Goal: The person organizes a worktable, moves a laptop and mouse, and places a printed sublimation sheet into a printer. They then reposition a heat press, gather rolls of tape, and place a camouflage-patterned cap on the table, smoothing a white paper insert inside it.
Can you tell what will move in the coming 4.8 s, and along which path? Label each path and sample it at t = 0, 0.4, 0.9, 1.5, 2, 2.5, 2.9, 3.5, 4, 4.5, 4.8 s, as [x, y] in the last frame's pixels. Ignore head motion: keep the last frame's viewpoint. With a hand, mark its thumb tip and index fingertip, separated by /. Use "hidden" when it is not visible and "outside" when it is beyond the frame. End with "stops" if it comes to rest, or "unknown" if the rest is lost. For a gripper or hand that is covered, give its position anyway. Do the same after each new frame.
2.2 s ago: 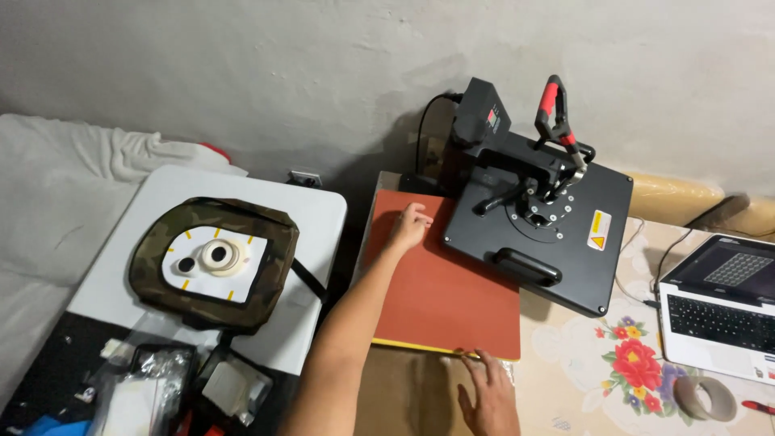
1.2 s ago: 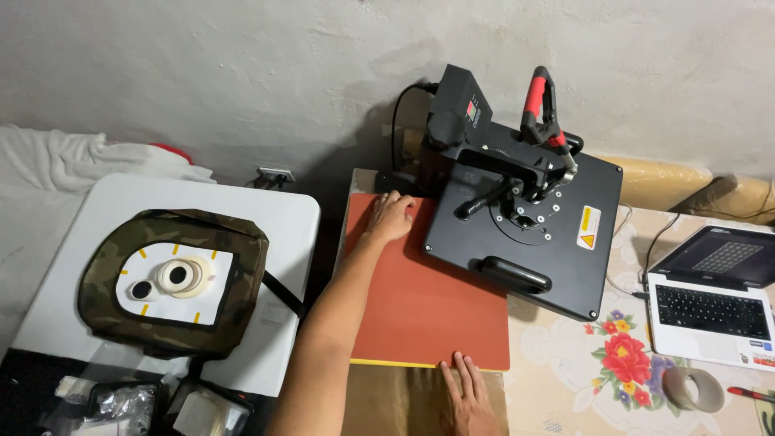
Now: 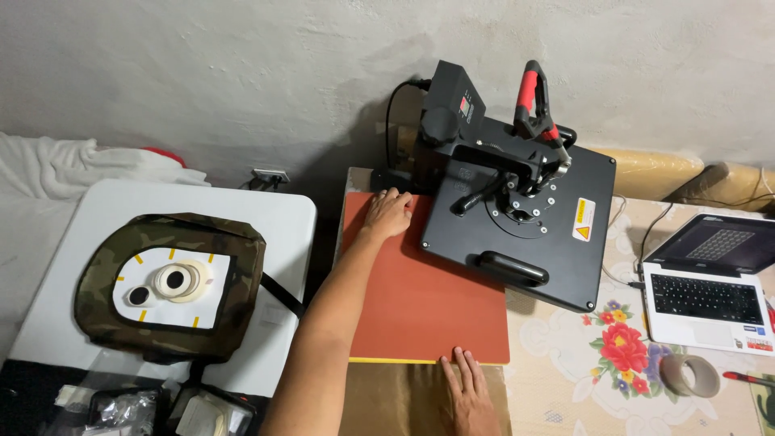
left hand: [404, 211]/[408, 206] [405, 211]/[407, 206] [405, 212]/[410, 199] [404, 208]/[411, 201] [404, 201]/[409, 198] [352, 169]/[358, 169] [399, 201]/[398, 208] [399, 197]/[402, 191] [370, 173]/[367, 175] [349, 252]/[341, 261] [330, 352]/[333, 335]

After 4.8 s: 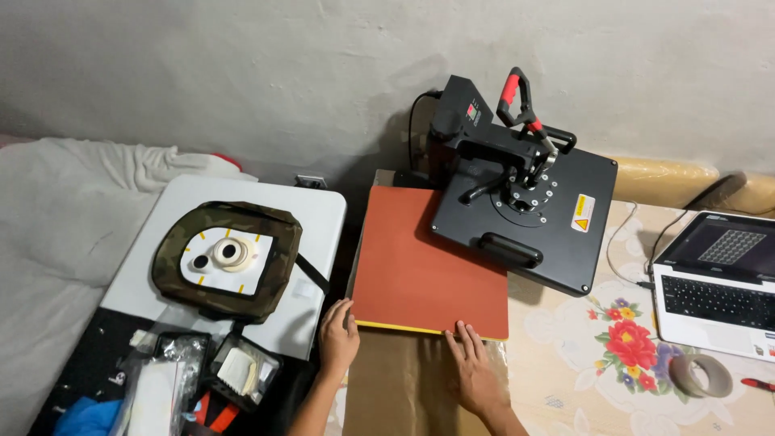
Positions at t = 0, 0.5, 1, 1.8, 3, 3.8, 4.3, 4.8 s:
wide white tape roll with tan outer ring: [229, 252] [229, 252] [229, 252] [229, 252] [233, 254] [342, 268] [553, 430] outside
left hand: [349, 315]/[352, 301] [415, 233]/[422, 213] [426, 224]/[435, 206] [377, 202]/[373, 194] [253, 257]/[219, 246] [342, 287]/[331, 248] outside/[567, 406] outside
right hand: [447, 383]/[447, 331] [465, 372]/[446, 332] [442, 380]/[449, 337] [441, 369]/[450, 335] [445, 369]/[460, 337] [414, 379]/[436, 339] outside/[581, 425] outside

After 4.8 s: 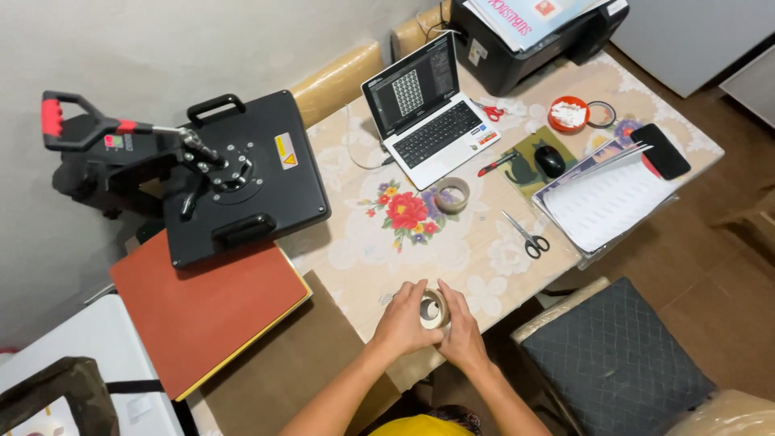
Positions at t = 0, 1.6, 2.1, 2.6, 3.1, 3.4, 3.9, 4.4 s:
wide white tape roll with tan outer ring: [431, 310] hidden hidden hidden hidden [493, 193] stops
small white tape roll with dark core: outside outside outside outside outside [43, 408] [307, 321] [499, 236]
cream masking tape roll with pink core: outside outside outside outside outside [49, 395] [310, 296] [491, 223]
left hand: [439, 334]/[425, 281] [186, 429]/[178, 435] outside outside outside/[63, 434] [86, 407]/[69, 419] [320, 332]/[316, 330] [483, 252]/[490, 248]

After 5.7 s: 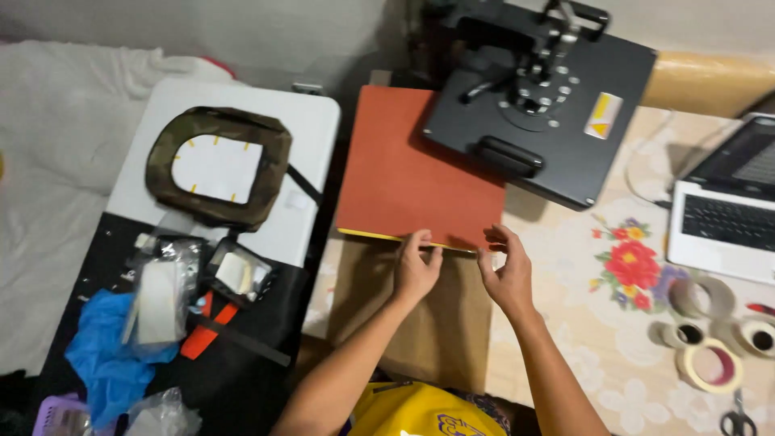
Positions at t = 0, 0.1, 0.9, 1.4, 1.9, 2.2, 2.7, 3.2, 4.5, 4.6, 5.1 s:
camouflage backpack with taped white paper: [218, 167] [218, 167] [219, 169] [204, 168] [208, 89] [269, 53] [497, 183] [628, 347] [561, 349] [567, 349] [564, 340]
left hand: [438, 250]/[428, 234] [401, 236]/[390, 223] [213, 204]/[187, 227] [198, 201]/[180, 211] [203, 135]/[173, 137] [248, 111]/[220, 100] [428, 229]/[391, 176] [556, 352]/[538, 301] [515, 332]/[485, 292] [519, 332]/[489, 293] [506, 327]/[497, 291]
right hand: [479, 252]/[494, 226] [443, 239]/[454, 212] [276, 158]/[298, 145] [277, 153]/[279, 135] [328, 103]/[328, 76] [422, 97]/[422, 61] [743, 307]/[739, 239] outside/[727, 433] [623, 425]/[642, 416] [628, 425]/[648, 416] [626, 398]/[654, 387]

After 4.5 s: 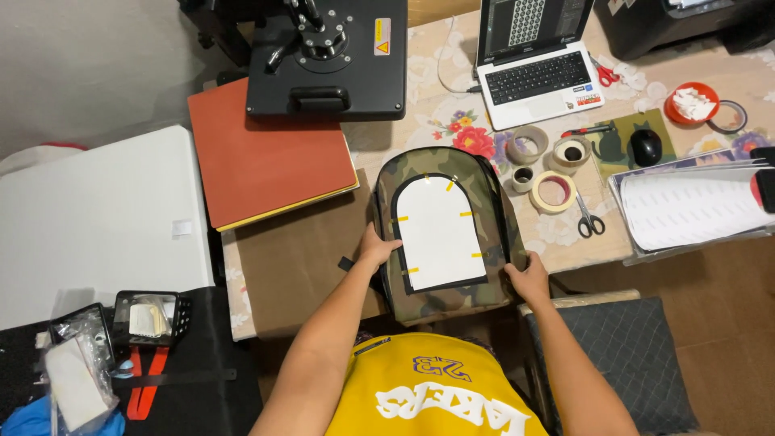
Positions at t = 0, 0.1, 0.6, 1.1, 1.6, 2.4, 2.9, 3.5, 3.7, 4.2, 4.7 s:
left hand: [403, 240]/[372, 223] [402, 236]/[372, 221] [392, 239]/[372, 213] [441, 245]/[437, 214] [444, 247]/[438, 211] [442, 239]/[442, 187] [440, 239]/[438, 189] [443, 222]/[437, 180] [448, 223]/[438, 179] [460, 216]/[438, 180] [462, 211]/[438, 181]
right hand: [508, 267]/[522, 255] [509, 264]/[523, 251] [497, 244]/[512, 226] [451, 230]/[462, 206] [451, 230]/[461, 207] [447, 229]/[452, 209] [438, 204]/[443, 181] [438, 203]/[439, 186] [439, 196]/[441, 185] [441, 174]/[444, 173] [445, 172]/[450, 173]

